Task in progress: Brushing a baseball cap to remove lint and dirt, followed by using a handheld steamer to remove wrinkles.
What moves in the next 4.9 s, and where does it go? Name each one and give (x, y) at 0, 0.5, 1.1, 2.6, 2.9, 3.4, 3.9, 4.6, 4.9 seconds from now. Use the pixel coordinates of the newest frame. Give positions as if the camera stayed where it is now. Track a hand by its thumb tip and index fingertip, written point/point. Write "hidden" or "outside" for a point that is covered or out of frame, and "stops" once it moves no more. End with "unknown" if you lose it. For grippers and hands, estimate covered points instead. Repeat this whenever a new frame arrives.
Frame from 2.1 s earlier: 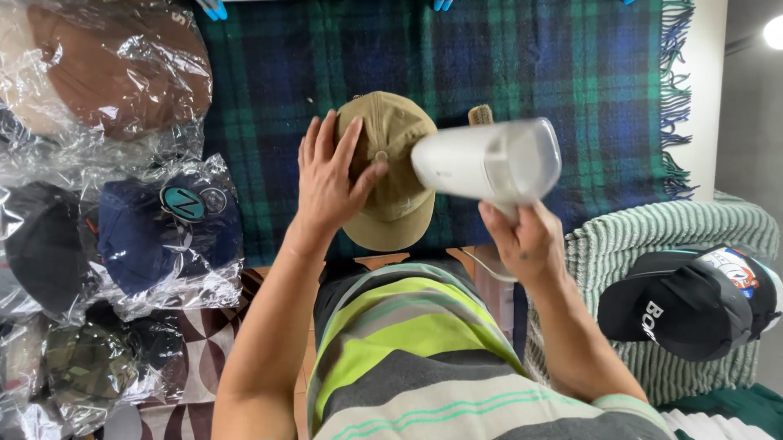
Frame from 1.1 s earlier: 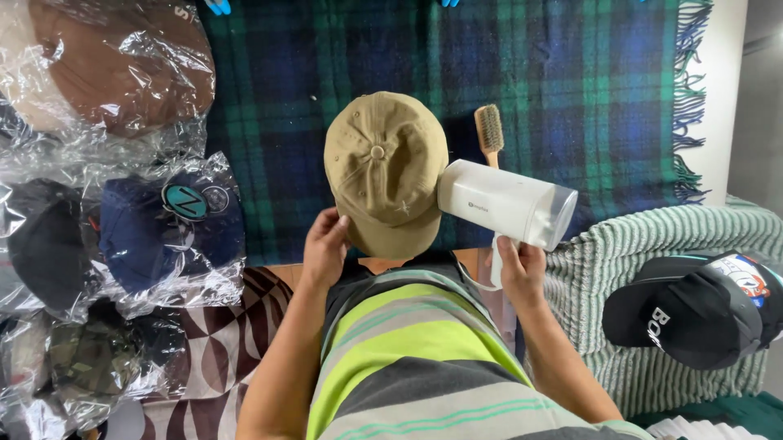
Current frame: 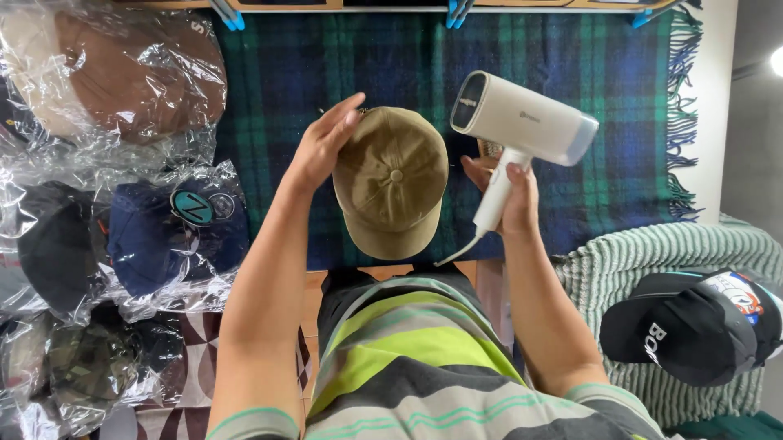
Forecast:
white handheld steamer: (520, 125) (482, 116) (528, 137) (412, 235) (337, 238) (350, 267) (360, 270) (369, 219) (349, 236)
left hand: (361, 112)/(364, 92) (382, 95)/(394, 107) (371, 132)/(343, 91) (336, 228)/(335, 216) (417, 296)/(416, 292) (337, 274)/(339, 285) (356, 286)/(348, 279) (358, 253)/(339, 226) (356, 273)/(328, 233)
right hand: (512, 160)/(500, 151) (472, 147)/(465, 143) (506, 184)/(517, 166) (437, 279)/(445, 241) (373, 295)/(382, 278) (360, 142)/(351, 117) (363, 138)/(353, 114) (373, 131)/(356, 111) (375, 128)/(358, 109)

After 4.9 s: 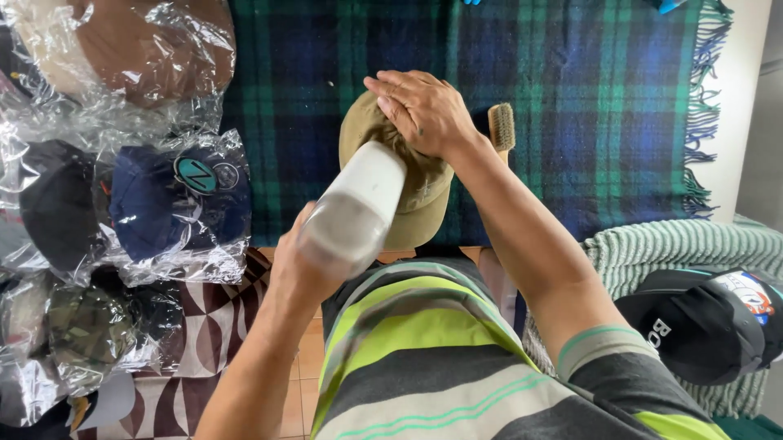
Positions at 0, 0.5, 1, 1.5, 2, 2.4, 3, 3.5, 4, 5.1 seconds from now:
white handheld steamer: (355, 210) (361, 237) (369, 202) (375, 235) (345, 246) (335, 188) (294, 176) (365, 146) (321, 116) (292, 179)
khaki baseball cap: (406, 169) (395, 155) (402, 153) (393, 151) (394, 161) (401, 172) (393, 163) (399, 175) (393, 164) (392, 160)
left hand: (360, 248)/(333, 207) (340, 244)/(340, 251) (360, 249)/(343, 215) (364, 257)/(353, 249) (332, 261)/(321, 266) (351, 226)/(307, 176) (308, 212)/(301, 200) (347, 196)/(323, 165) (330, 160)/(300, 161) (304, 200)/(301, 212)
right hand: (386, 97)/(369, 78) (385, 96)/(371, 75) (384, 95)/(368, 80) (383, 98)/(370, 83) (384, 97)/(370, 78) (373, 111)/(367, 77) (385, 95)/(390, 73) (402, 108)/(392, 82) (398, 112)/(393, 83) (408, 100)/(410, 73)

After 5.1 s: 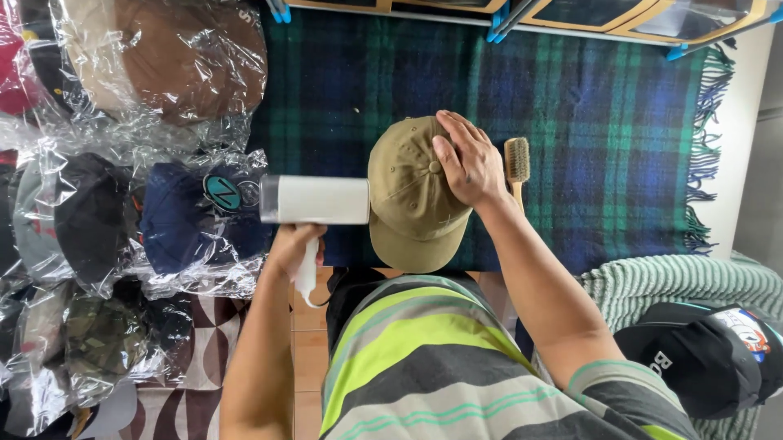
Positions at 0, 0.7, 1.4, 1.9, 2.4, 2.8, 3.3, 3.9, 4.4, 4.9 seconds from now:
white handheld steamer: (316, 204) (483, 228) (486, 216) (479, 236) (456, 277) (458, 275) (476, 272) (476, 266) (475, 222) (527, 241)
khaki baseball cap: (418, 193) (412, 178) (414, 197) (416, 193) stops
left hand: (327, 225)/(322, 235) (446, 271)/(448, 254) (434, 124)/(434, 113) (431, 123)/(430, 115) (429, 124)/(429, 115) (429, 123)/(430, 113) (428, 122)/(430, 112) (432, 121)/(432, 111) (432, 123)/(431, 113) (438, 126)/(433, 110)
right hand: (437, 139)/(439, 113) (461, 268)/(465, 229) (484, 260)/(481, 270) (479, 288)/(495, 273) (481, 271)/(480, 262) (481, 269)/(483, 267) (505, 269)/(502, 265) (479, 300)/(507, 266) (484, 268)/(511, 217) (511, 261)/(513, 272)

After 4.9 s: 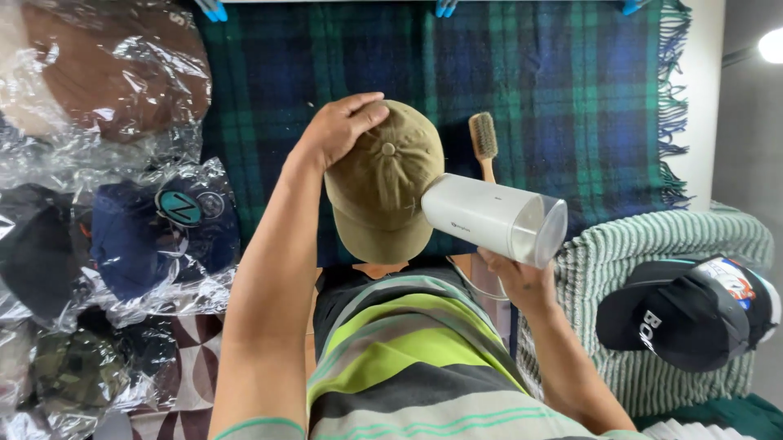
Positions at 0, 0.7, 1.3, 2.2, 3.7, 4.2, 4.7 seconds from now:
white handheld steamer: (493, 220) (497, 216) (489, 111) (468, 64) (351, 95) (377, 85) (451, 76)
khaki baseball cap: (383, 181) (380, 185) (382, 182) (386, 181) (377, 185) (375, 189) (377, 197)
left hand: (388, 111)/(382, 94) (348, 237)/(342, 222) (329, 204)/(300, 176) (349, 154)/(339, 118) (354, 155)/(332, 128) (344, 143)/(317, 107) (400, 124)/(392, 95)
right hand: (478, 242)/(483, 253) (494, 237)/(489, 246) (477, 149)/(494, 157) (468, 90)/(482, 92) (373, 197)/(372, 172) (373, 200)/(369, 173) (377, 209)/(378, 187)

